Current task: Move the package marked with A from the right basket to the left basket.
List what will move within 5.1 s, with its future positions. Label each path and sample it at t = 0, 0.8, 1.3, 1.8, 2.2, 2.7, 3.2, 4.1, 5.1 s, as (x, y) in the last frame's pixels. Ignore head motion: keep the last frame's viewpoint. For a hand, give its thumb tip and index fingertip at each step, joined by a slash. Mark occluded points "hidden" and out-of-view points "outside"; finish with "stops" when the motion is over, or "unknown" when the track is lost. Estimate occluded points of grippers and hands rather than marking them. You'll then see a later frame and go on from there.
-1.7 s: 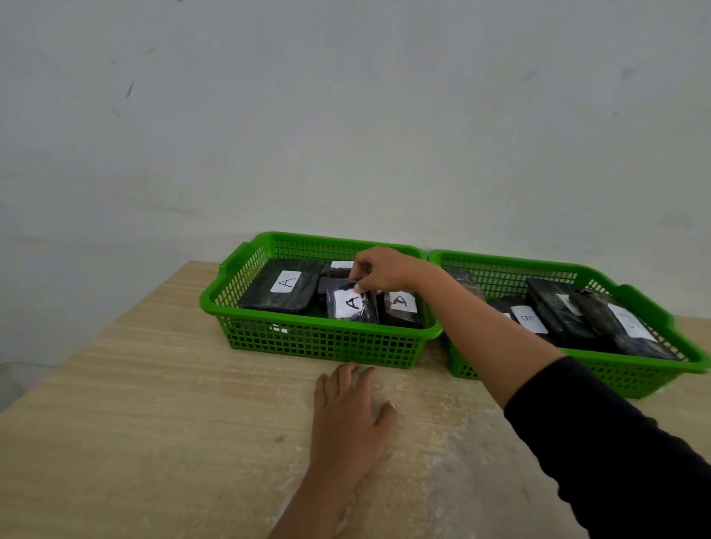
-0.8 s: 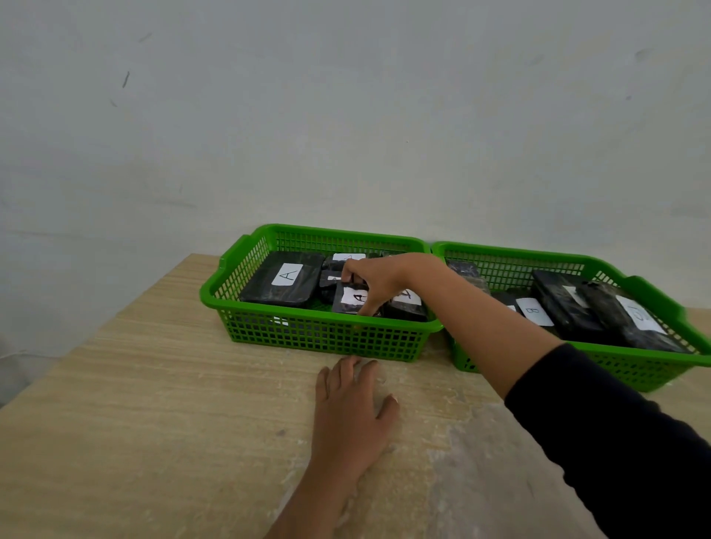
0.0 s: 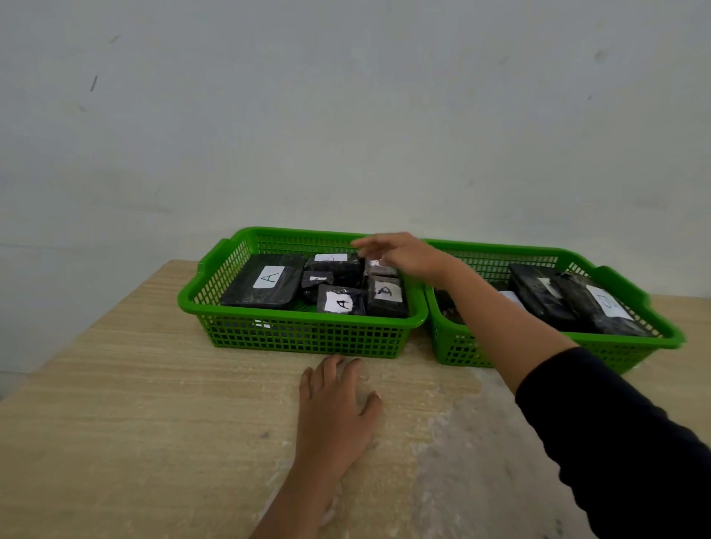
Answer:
thick olive block package labeled A: (450, 280) (450, 280) (467, 284) (467, 288) (460, 271) (373, 257) (298, 241) (268, 249) (255, 249)
left hand: (375, 387)/(362, 353) (375, 390)/(362, 355) (376, 389)/(363, 353) (376, 388)/(364, 352) (377, 389)/(364, 354) (377, 389)/(364, 354) (391, 409)/(375, 373) (375, 387)/(358, 354) (372, 386)/(357, 353)
right hand: (392, 261)/(357, 248) (483, 298)/(487, 304) (472, 266)/(467, 273) (470, 291)/(467, 255) (464, 289)/(474, 254) (380, 270)/(376, 239) (307, 250)/(308, 224) (294, 247)/(287, 236) (260, 265)/(266, 240)

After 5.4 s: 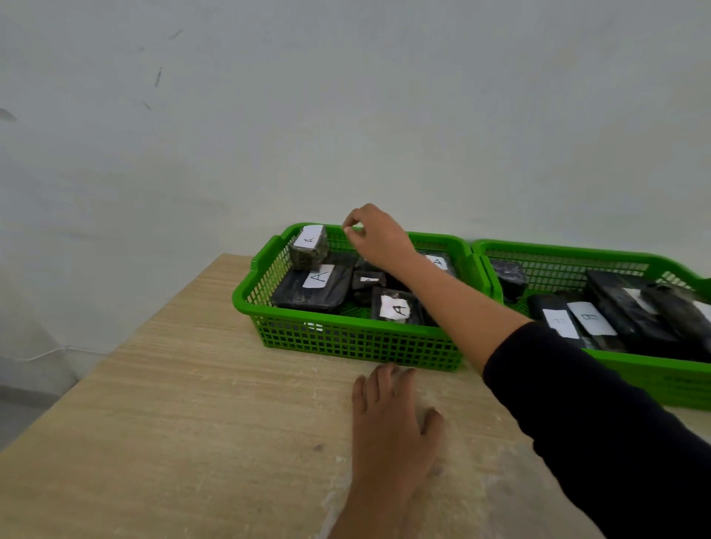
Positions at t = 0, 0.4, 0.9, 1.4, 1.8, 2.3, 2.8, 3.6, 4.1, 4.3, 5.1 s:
tiny black package with narrow label: (534, 332) (534, 332) (535, 326) (546, 305) (542, 304) (480, 233) (398, 274) (404, 283) stops
right hand: (348, 224)/(345, 226) (539, 264)/(551, 282) (528, 338)/(517, 314) (546, 289)/(537, 304) (552, 297)/(532, 292) (489, 219)/(494, 219) (403, 259)/(413, 261) (405, 285)/(406, 271) (556, 279)/(568, 288) (538, 333)/(563, 305) (493, 284)/(498, 259)

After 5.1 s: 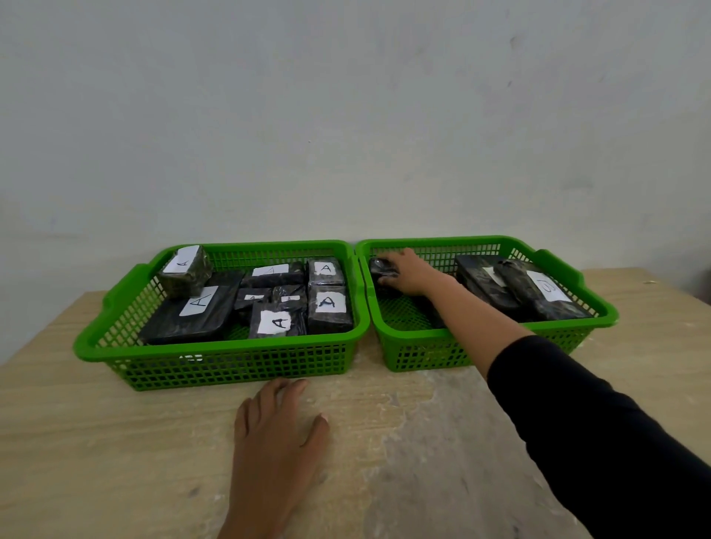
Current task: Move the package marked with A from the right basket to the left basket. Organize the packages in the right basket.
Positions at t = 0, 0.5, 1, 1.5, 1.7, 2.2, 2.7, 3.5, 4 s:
small black package with square white label: (384, 273) (394, 279) (395, 268) (393, 292) (390, 291) (403, 260) (238, 259) (232, 313) (234, 312)
right hand: (376, 281)/(379, 257) (399, 303)/(401, 271) (398, 252)/(416, 279) (402, 255)/(404, 283) (399, 292)/(387, 277) (405, 286)/(413, 248) (243, 291)/(255, 239) (228, 335)/(241, 289) (496, 260)/(512, 254)

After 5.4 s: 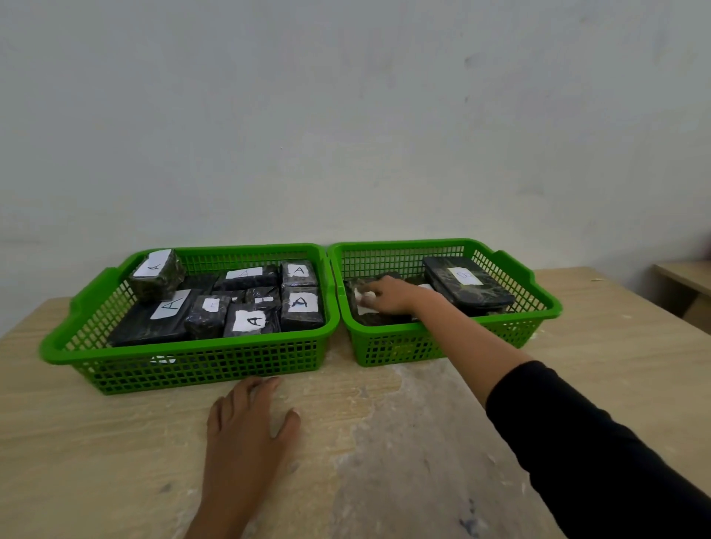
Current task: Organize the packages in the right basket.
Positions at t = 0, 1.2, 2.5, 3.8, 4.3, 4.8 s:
small olive package with white label: hidden (499, 295) (436, 307) (448, 312) stops
right hand: (359, 300)/(362, 290) (498, 296)/(503, 295) (443, 307)/(440, 299) (436, 303)/(414, 287) (441, 316)/(421, 312) (402, 328)/(397, 335)

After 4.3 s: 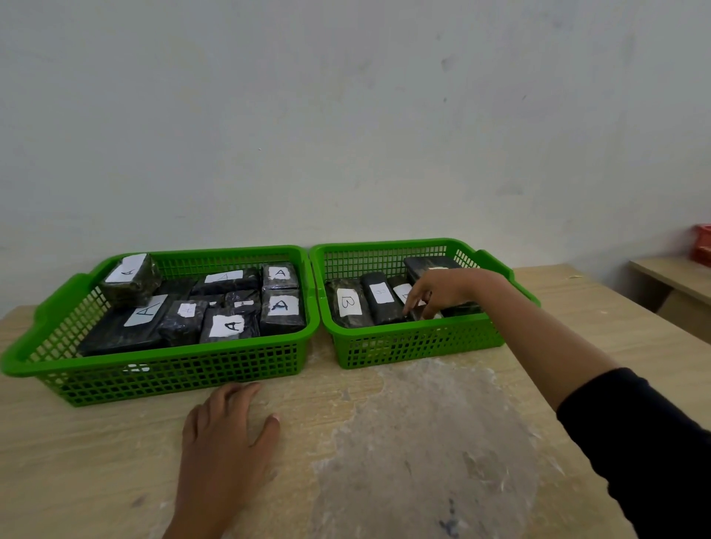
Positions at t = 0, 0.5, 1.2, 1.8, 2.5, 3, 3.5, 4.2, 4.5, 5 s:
small olive package with white label: (429, 312) (429, 312) (429, 312) (429, 312) (429, 312) (422, 312) (424, 312) (458, 283) (460, 282) (462, 275)
small dark package with yellow label: hidden hidden (380, 294) (438, 251) (426, 255) (433, 255) stops
right hand: (423, 316)/(403, 312) (384, 329)/(380, 336) (387, 278)/(381, 302) (455, 249)/(452, 255) (453, 262)/(430, 250) (424, 320)/(416, 313) (404, 313)/(425, 301) (457, 269)/(484, 279) (452, 257)/(482, 286) (461, 286)/(453, 256)

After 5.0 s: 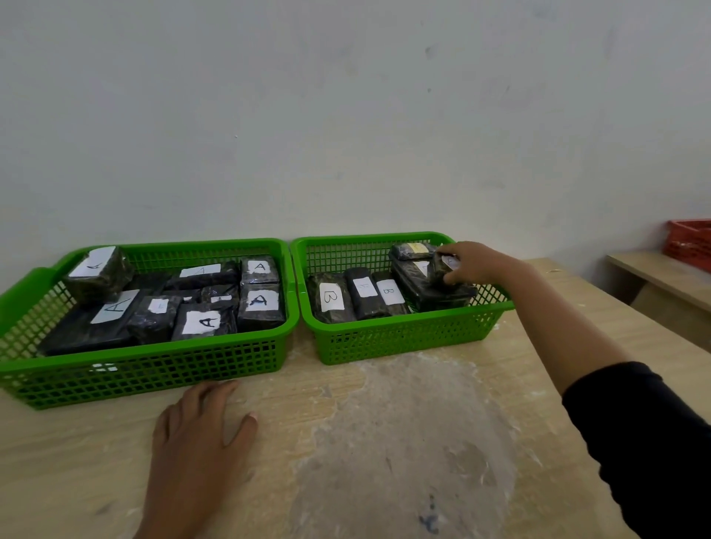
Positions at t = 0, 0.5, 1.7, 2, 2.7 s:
small olive package with white label: (446, 269) (379, 262) stops
right hand: (445, 280)/(437, 249) (386, 272)/(370, 242) (350, 309)/(337, 283) (339, 321)/(320, 294) (386, 298)/(402, 325)

